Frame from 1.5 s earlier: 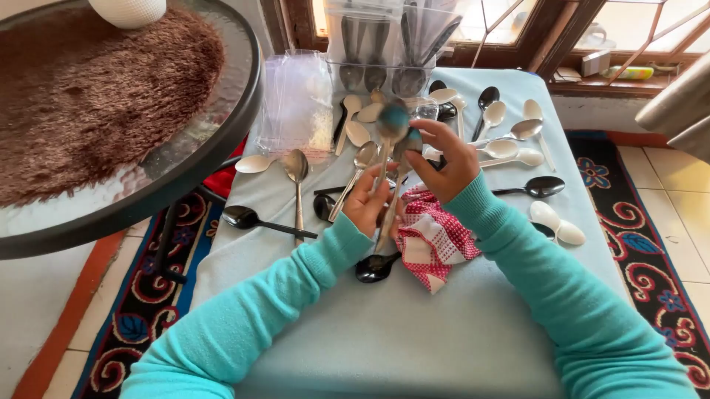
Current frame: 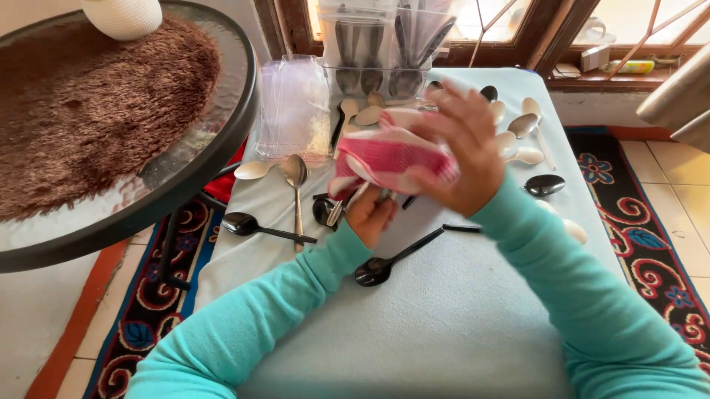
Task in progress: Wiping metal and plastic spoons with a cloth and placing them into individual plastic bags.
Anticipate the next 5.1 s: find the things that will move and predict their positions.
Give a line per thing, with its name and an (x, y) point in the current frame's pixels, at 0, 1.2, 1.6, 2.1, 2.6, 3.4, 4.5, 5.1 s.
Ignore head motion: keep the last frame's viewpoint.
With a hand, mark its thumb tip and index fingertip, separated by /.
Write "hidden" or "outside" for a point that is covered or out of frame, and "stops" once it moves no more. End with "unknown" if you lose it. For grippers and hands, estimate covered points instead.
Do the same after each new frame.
pair of metal spoons: (362, 193) (426, 203) (432, 195) (423, 200) (420, 192) hidden hidden hidden
red and white checkered cloth: (390, 158) (410, 179) (423, 169) (425, 174) (415, 167) (425, 272) (408, 223) (410, 231)
left hand: (389, 203)/(396, 194) (419, 219)/(422, 207) (408, 223)/(414, 223) (414, 216)/(418, 208) (405, 214)/(414, 212) (418, 239)/(424, 237) (414, 245)/(423, 221) (407, 234)/(409, 234)
right hand: (405, 171)/(415, 120) (418, 151)/(435, 147) (364, 224)/(374, 200) (428, 146)/(445, 143) (460, 120)/(417, 130) (424, 244)/(402, 235) (400, 189)/(417, 182) (400, 204)/(419, 194)

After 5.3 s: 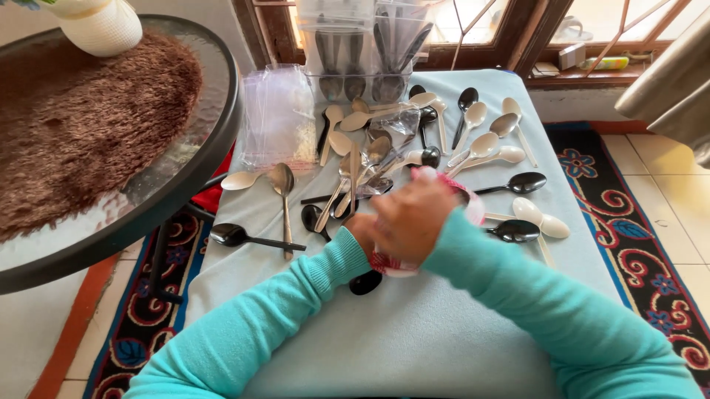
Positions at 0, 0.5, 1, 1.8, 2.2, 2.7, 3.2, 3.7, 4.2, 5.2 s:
pair of metal spoons: hidden (407, 174) hidden hidden (386, 178) (381, 174) (392, 179) (395, 178) (378, 163) (393, 175)
red and white checkered cloth: (427, 216) (436, 199) (444, 181) (453, 177) (456, 179) (456, 179) (456, 179) (453, 177) (437, 174) (438, 169)
left hand: (392, 226)/(390, 221) (386, 205)/(377, 227) (387, 200)/(390, 225) (395, 205)/(397, 219) (396, 213)/(397, 219) (394, 204)/(386, 224) (400, 202)/(391, 220) (392, 198)/(396, 208) (368, 187)/(376, 182) (388, 202)/(394, 194)
right hand: (367, 227)/(386, 217) (365, 202)/(369, 191) (372, 191)/(372, 162) (370, 200)/(361, 160) (381, 230)/(349, 194) (379, 219)/(349, 173) (398, 159)/(393, 119) (394, 182)/(370, 170) (459, 144)/(451, 118) (441, 136)/(447, 112)

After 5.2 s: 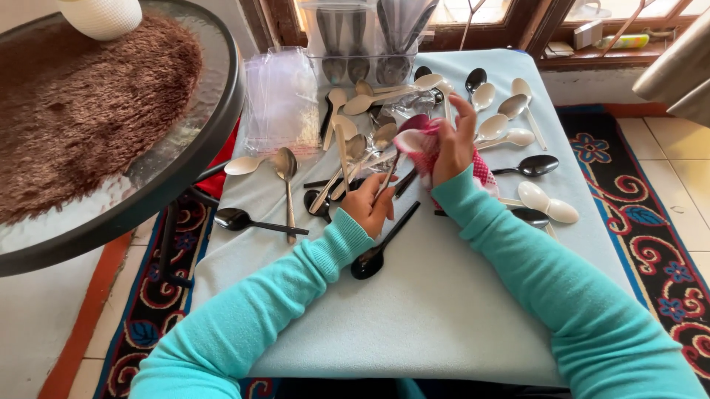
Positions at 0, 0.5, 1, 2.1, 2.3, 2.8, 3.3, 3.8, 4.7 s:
pair of metal spoons: (395, 162) (380, 169) (398, 165) (394, 177) (393, 169) (418, 176) (405, 179) (418, 198) (396, 171)
red and white checkered cloth: (440, 155) (455, 174) (449, 156) (454, 167) (448, 155) (448, 173) (443, 170) (433, 159) (438, 152)
left hand: (390, 189)/(396, 182) (398, 188)/(396, 192) (392, 191)/(399, 187) (398, 206)/(404, 188) (396, 203)/(405, 183) (399, 204)/(405, 194) (383, 207)/(388, 203) (398, 212)/(405, 205) (386, 189)/(394, 185)
right hand: (443, 122)/(450, 96) (370, 219)/(346, 176) (449, 109)/(437, 105) (402, 145)/(399, 106) (438, 118)/(459, 84) (396, 150)/(376, 156) (401, 137)/(391, 144) (431, 119)/(411, 119) (466, 114)/(445, 118)

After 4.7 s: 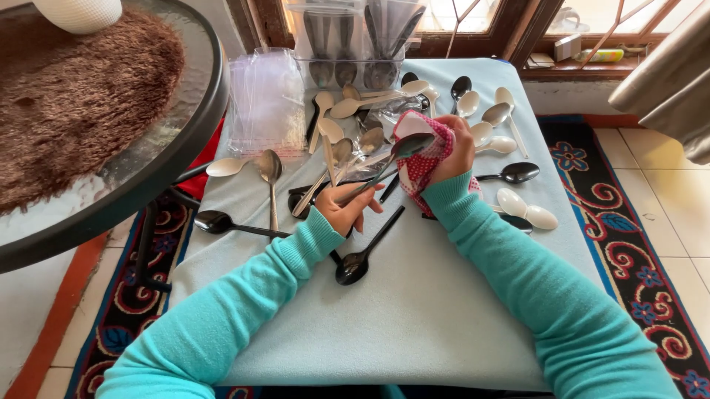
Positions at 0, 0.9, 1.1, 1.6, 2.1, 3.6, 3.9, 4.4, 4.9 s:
pair of metal spoons: (383, 173) (379, 188) (360, 169) (361, 167) (375, 187) (372, 185) (352, 176) (356, 171) (345, 158)
red and white checkered cloth: (425, 155) (418, 166) (412, 157) (417, 180) (416, 161) (430, 155) (425, 163) (430, 163) (428, 176)
left hand: (372, 191)/(380, 188) (382, 216)/(387, 213) (371, 188)/(380, 197) (373, 194)/(379, 204) (375, 203)/(382, 214) (373, 198)/(379, 208) (362, 180)/(368, 190) (361, 186)/(375, 183) (360, 184)/(367, 190)
right hand: (453, 119)/(432, 122) (400, 136)/(406, 130) (422, 133)/(420, 112) (335, 246)/(319, 208) (391, 143)/(402, 111) (361, 182)/(350, 133) (345, 205)/(333, 151) (346, 189)/(342, 138) (334, 222)/(325, 167)

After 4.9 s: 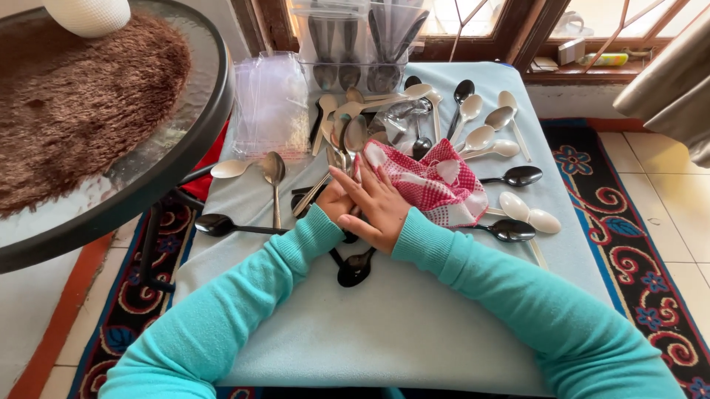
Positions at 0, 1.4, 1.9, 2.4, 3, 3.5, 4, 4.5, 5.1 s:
pair of metal spoons: (347, 161) (370, 185) (360, 166) (375, 185) (374, 181) (373, 177) (372, 175) (358, 167) (363, 168)
left hand: (362, 186)/(369, 193) (381, 199)/(393, 177) (365, 192)/(376, 179) (384, 210)/(392, 187) (380, 206)/(391, 191) (382, 199)/(386, 182) (371, 205)/(375, 215) (370, 193)/(372, 188) (378, 196)/(381, 186)
right hand: (336, 224)/(328, 170) (344, 215)/(339, 155) (337, 236)/(324, 177) (346, 219)/(344, 161) (347, 230)/(333, 171) (355, 217)/(341, 163) (351, 193)/(353, 142) (347, 218)/(340, 163) (343, 214)/(337, 158)

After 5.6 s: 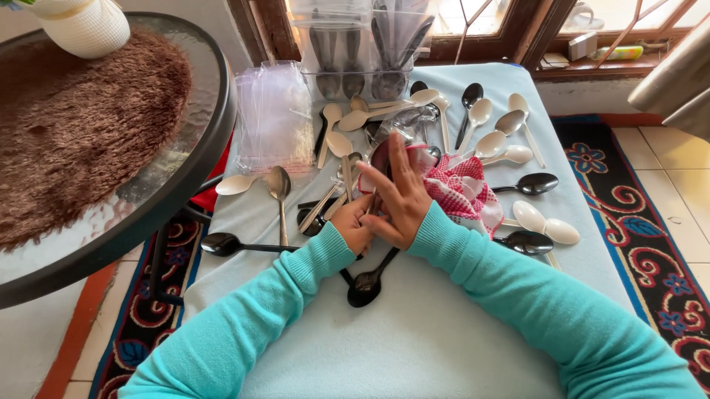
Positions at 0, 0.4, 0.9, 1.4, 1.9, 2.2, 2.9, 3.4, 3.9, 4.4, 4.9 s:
pair of metal spoons: (377, 188) (380, 178) (377, 179) (384, 188) (376, 186) (380, 180) (362, 175) (374, 186) (374, 178) (363, 174) (376, 185)
left hand: (375, 214)/(385, 219) (391, 218)/(393, 191) (335, 217)/(331, 186) (390, 224)/(399, 205) (396, 227)/(406, 202) (399, 221)/(403, 198) (380, 208)/(380, 200) (387, 215)/(388, 202) (377, 219)/(389, 191) (383, 212)/(383, 190) (391, 224)/(397, 194)
right hand: (357, 220)/(357, 162) (348, 254)/(332, 207) (353, 258)/(335, 209) (357, 216)/(352, 170) (349, 231)/(342, 183) (348, 240)/(335, 192) (356, 235)/(345, 180) (353, 228)/(349, 173) (347, 245)/(334, 189) (348, 251)/(331, 205) (351, 232)/(343, 179)

